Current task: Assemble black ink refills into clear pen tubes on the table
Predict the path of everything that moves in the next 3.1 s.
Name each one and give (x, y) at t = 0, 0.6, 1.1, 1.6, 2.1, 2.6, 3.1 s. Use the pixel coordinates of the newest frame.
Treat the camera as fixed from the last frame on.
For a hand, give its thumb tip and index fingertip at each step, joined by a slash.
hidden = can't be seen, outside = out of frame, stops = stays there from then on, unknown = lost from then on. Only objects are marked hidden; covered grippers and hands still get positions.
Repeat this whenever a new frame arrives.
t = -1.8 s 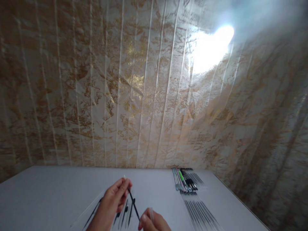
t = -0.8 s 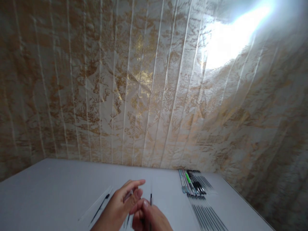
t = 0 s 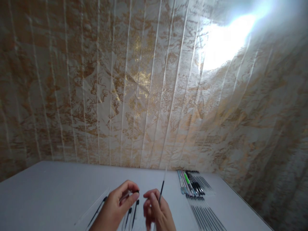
clear pen tube: (156, 221) (146, 204) (146, 205) (147, 204) (142, 203) (142, 205) (143, 206)
left hand: (140, 192)/(138, 194) (138, 189)/(135, 194) (142, 192)/(139, 197) (143, 192)/(138, 203) (140, 195)/(141, 200) unknown
right hand: (151, 193)/(144, 198) (142, 205)/(141, 209) (141, 206)/(147, 209) (143, 203)/(145, 208) (146, 202)/(138, 219) unknown

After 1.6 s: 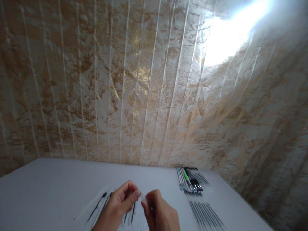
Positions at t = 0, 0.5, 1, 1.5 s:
right hand: (142, 199)/(144, 204) (145, 198)/(137, 215) unknown

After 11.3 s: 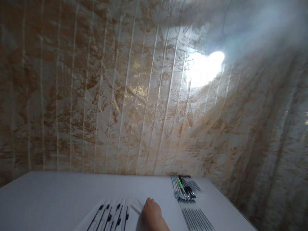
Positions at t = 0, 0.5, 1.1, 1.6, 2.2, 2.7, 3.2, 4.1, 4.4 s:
black ink refill: hidden (144, 215) (147, 213) (161, 195) (149, 190) hidden hidden hidden hidden
clear pen tube: (141, 205) (147, 209) (148, 211) (149, 214) (142, 206) (137, 201) (136, 198) (147, 208) (147, 213)
small black pen cap: hidden hidden hidden hidden (157, 198) (152, 203) (147, 202) (155, 203) (153, 210)
right hand: (141, 206)/(142, 201) (141, 220)/(142, 219) (146, 208)/(148, 212) (162, 188)/(161, 195) (159, 200)/(157, 192) (151, 205)/(152, 189) (148, 218)/(147, 190) (154, 204)/(151, 203) (154, 213)/(146, 213)

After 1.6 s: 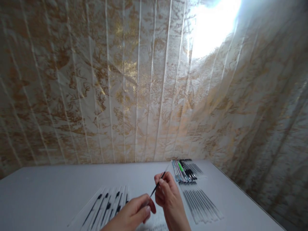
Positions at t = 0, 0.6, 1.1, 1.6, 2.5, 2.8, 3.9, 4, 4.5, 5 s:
black ink refill: (158, 184) (146, 179) hidden hidden hidden hidden hidden hidden hidden hidden
clear pen tube: (146, 204) (138, 196) (132, 191) (131, 189) (143, 198) (144, 201) (143, 204) (143, 204) (144, 205) hidden
small black pen cap: hidden (154, 187) (149, 192) (142, 191) (152, 192) (150, 199) hidden hidden hidden hidden
left hand: (153, 208)/(154, 216) (146, 188)/(146, 201) (143, 185)/(145, 187) (143, 187)/(139, 195) (147, 201)/(150, 206) (144, 206)/(149, 208) (148, 203)/(150, 212) (146, 203)/(148, 213) (145, 204)/(147, 214) (144, 204)/(147, 212)
right hand: (158, 177)/(158, 183) (155, 190)/(154, 180) (148, 194)/(149, 177) (145, 207)/(144, 179) (150, 194)/(147, 193) (152, 202)/(143, 202) (144, 194)/(150, 213) (143, 197)/(148, 209) stops

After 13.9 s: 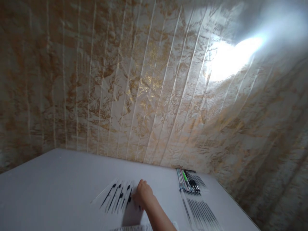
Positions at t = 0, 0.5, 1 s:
clear pen tube: hidden (138, 191) (152, 204)
right hand: (133, 193)/(136, 185) (130, 184)/(132, 180) (147, 205)/(149, 213)

